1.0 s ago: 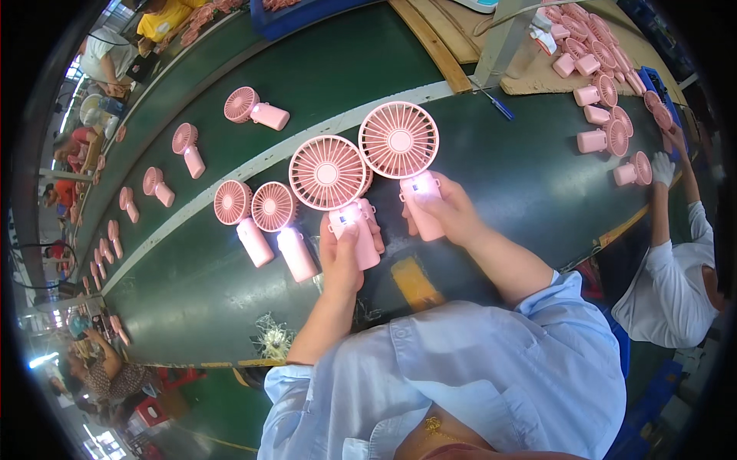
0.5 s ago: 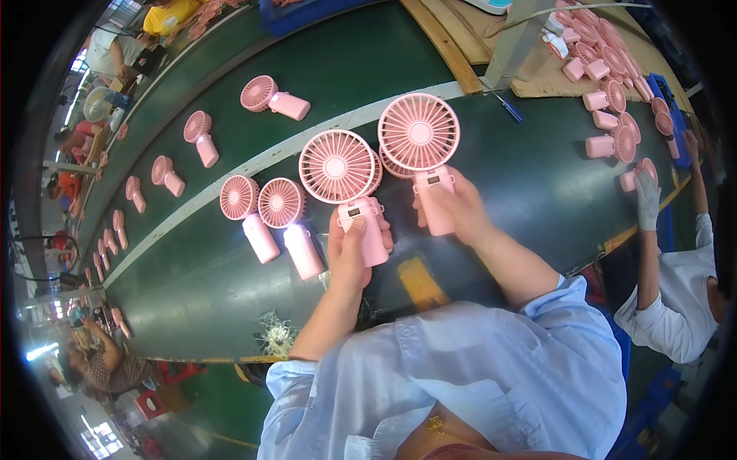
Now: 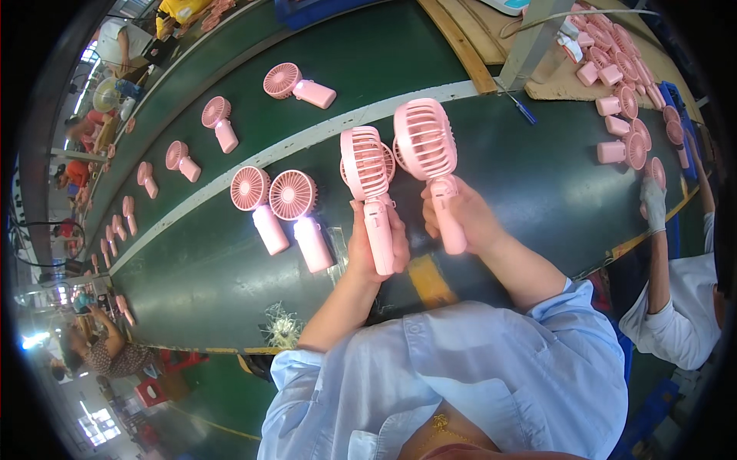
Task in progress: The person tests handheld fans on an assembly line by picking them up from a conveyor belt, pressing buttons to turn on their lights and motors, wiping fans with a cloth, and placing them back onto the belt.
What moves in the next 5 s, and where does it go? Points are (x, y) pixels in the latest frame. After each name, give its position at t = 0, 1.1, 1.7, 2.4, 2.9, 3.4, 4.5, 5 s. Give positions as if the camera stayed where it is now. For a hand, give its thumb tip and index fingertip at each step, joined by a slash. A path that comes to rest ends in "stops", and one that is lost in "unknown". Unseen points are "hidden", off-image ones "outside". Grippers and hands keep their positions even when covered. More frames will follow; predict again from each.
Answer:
pink handheld fan: (371, 195) (391, 180) (412, 195) (418, 184) (413, 178) (343, 177) (350, 174) (353, 185)
pink handheld fan: (434, 170) (422, 188) (453, 192) (454, 177) (436, 171) (574, 145) (598, 129) (598, 129)
left hand: (347, 202)/(394, 216) (397, 213)/(400, 194) (403, 208)/(441, 215) (393, 213)/(393, 204) (440, 232)/(421, 194) (324, 206)/(367, 193) (331, 230)/(360, 198) (352, 240)/(371, 197)
right hand: (453, 195)/(427, 193) (441, 214)/(424, 194) (468, 221)/(426, 204) (466, 206)/(425, 184) (450, 207)/(420, 187) (563, 160)/(569, 142) (684, 352)/(654, 374) (704, 332)/(680, 367)

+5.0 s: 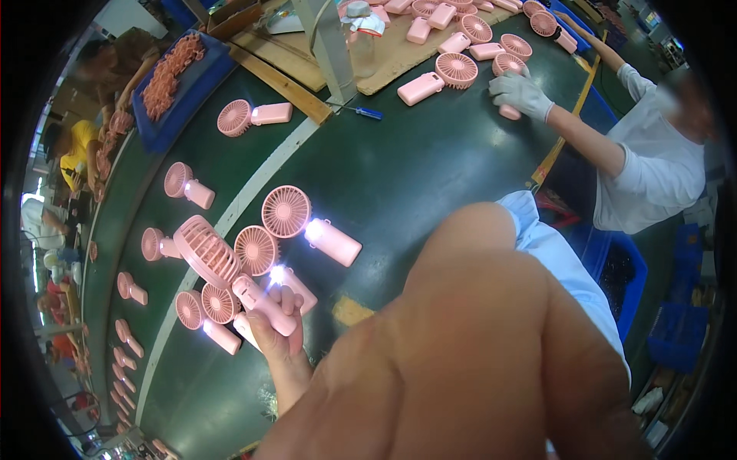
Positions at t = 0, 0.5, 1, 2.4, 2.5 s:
pink handheld fan: (234, 274) (229, 273) (229, 282) (244, 255) (244, 255)
white wiping cloth: (367, 23) (367, 23) (375, 24) (287, 284) (289, 285)
left hand: (249, 315)/(257, 272) (233, 301)/(243, 272) (232, 306)/(245, 280) (244, 274)/(246, 258) (244, 272)/(246, 257)
right hand: (531, 313)/(425, 403) (336, 143)/(343, 151) (364, 46)/(367, 22) (322, 266)/(283, 247) (323, 268)/(284, 251)

